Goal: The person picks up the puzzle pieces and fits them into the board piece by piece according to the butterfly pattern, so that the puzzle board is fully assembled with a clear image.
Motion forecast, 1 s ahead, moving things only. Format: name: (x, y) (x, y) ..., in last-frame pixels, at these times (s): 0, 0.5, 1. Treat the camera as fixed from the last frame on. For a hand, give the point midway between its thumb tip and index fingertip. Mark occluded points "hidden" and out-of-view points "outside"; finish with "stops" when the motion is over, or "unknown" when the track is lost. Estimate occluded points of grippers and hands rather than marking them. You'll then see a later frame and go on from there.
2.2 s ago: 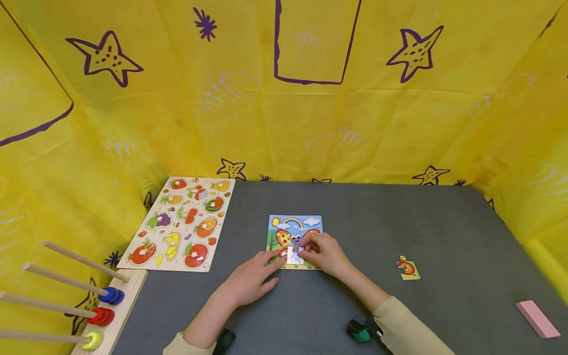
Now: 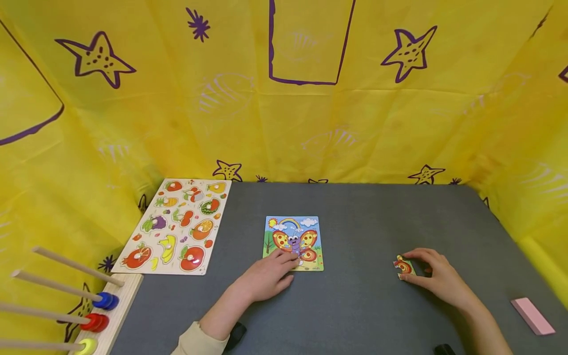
orange butterfly wing puzzle piece: (405, 267) (405, 267) (352, 261)
right hand: (401, 267) (404, 270) (355, 259)

